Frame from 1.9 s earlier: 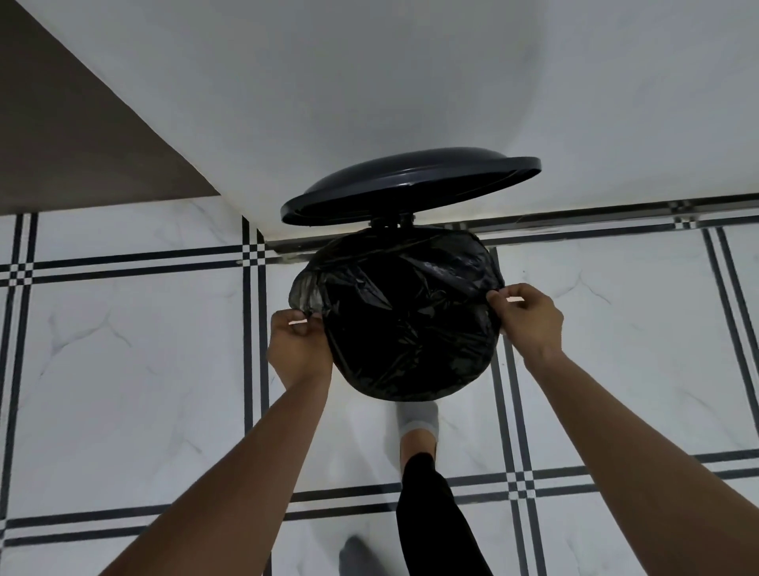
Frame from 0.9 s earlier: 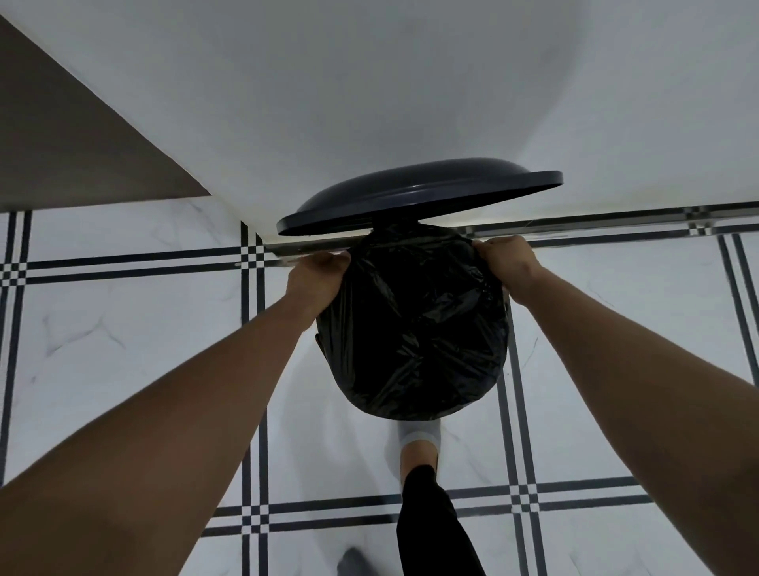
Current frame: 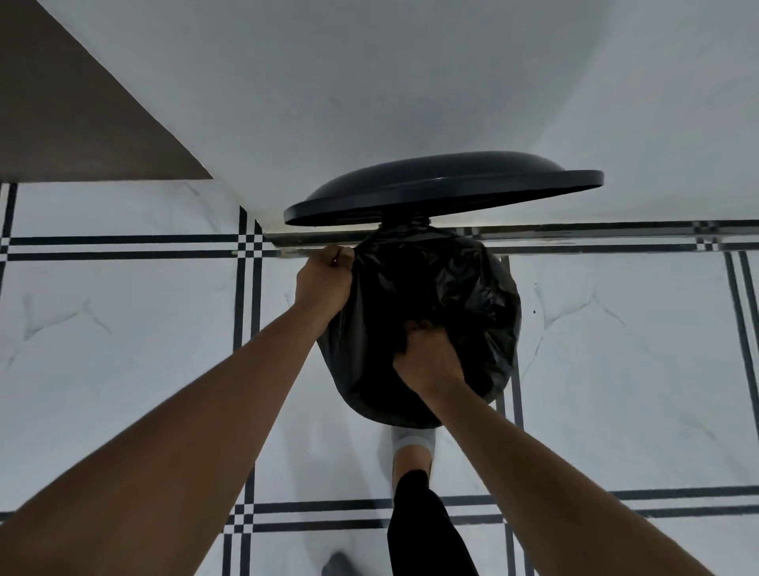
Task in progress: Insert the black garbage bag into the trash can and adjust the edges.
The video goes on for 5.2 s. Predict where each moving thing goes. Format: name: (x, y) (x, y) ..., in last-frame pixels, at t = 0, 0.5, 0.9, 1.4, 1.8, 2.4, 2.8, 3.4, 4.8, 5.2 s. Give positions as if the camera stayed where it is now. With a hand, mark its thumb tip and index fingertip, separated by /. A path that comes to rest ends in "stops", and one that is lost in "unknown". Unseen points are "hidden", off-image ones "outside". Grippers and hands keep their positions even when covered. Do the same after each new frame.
left hand: (345, 248)/(353, 253) (344, 248)/(352, 255) (346, 247)/(354, 255) (345, 246)/(356, 267) (355, 247)/(358, 248) (357, 234)/(350, 262) (344, 242)/(354, 231) (384, 227)/(365, 239) (354, 239)/(354, 256) (337, 327)/(320, 335)
right hand: (406, 341)/(403, 337) (397, 344)/(403, 333) (404, 327)/(407, 326) (416, 311)/(405, 305) (451, 244)/(449, 238) (444, 244)/(447, 259) (458, 238)/(449, 231) (430, 225)/(438, 234) (453, 225)/(457, 241) (515, 315)/(511, 308)

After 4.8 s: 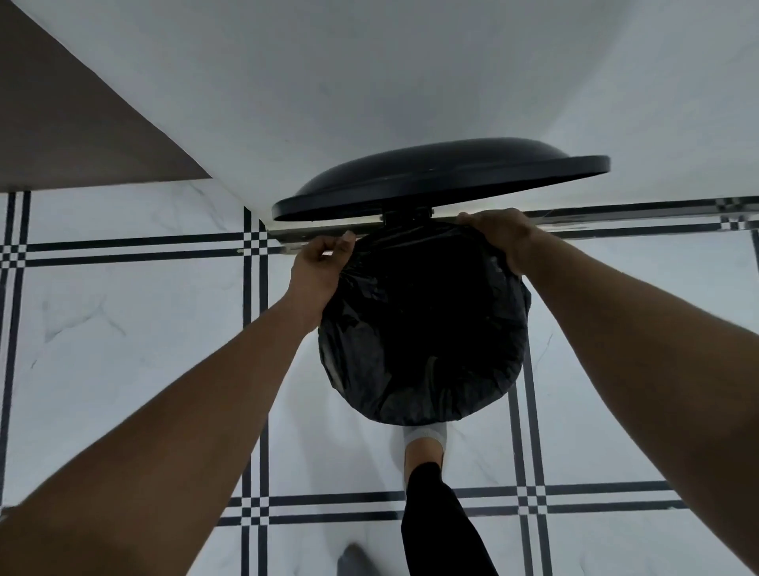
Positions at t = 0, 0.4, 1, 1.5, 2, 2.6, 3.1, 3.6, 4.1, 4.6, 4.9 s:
left hand: (354, 232)/(355, 250) (338, 323)/(323, 331) (327, 375)/(333, 361) (375, 423)/(353, 364) (359, 409)/(355, 389) (337, 370)/(331, 361) (333, 348)/(342, 347) (334, 342)/(343, 338) (333, 337)/(346, 335) (331, 337)/(346, 334) (326, 336)/(336, 337)
right hand: (456, 214)/(460, 231) (521, 305)/(518, 298) (520, 326)/(508, 326) (523, 358)/(511, 344) (515, 360)/(506, 348) (517, 340)/(511, 336) (518, 321)/(511, 328) (526, 337)/(524, 336) (411, 334)/(416, 331) (412, 327)/(417, 331) (399, 326)/(405, 323)

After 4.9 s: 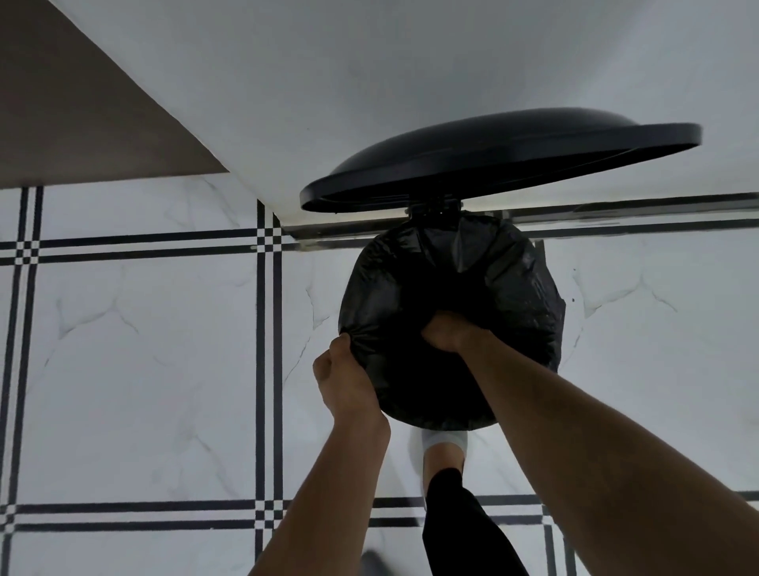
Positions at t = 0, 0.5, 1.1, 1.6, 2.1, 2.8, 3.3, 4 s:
left hand: (347, 338)/(356, 339) (381, 246)/(368, 244) (355, 236)/(361, 241) (358, 359)/(376, 354) (350, 357)/(370, 357) (344, 345)/(366, 350) (338, 340)/(364, 343) (336, 349)/(369, 355)
right hand: (421, 326)/(426, 323) (505, 253)/(518, 221) (531, 221)/(519, 227) (556, 331)/(543, 337) (562, 336)/(555, 351) (564, 325)/(552, 329) (577, 320)/(551, 331) (566, 334)/(554, 352)

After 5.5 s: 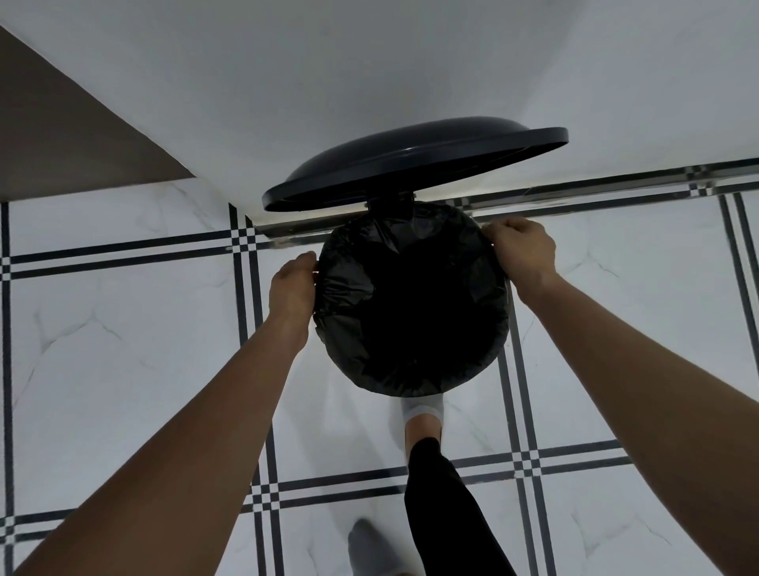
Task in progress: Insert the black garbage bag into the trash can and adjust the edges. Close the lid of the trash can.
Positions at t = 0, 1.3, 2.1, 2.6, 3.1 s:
black garbage bag: (412, 298) (415, 300) (424, 322) (424, 322) hidden
dark round trash can lid: (415, 164) (415, 164) (431, 194) (421, 271) (420, 297)
left hand: (314, 259)/(328, 265) (316, 330)/(339, 333) (438, 217)/(423, 142) (426, 365)/(410, 277) (419, 392)/(408, 337)
right hand: (491, 228)/(483, 236) (510, 290)/(495, 305) (449, 201)/(442, 142) (430, 358)/(452, 274) (451, 405)/(446, 354)

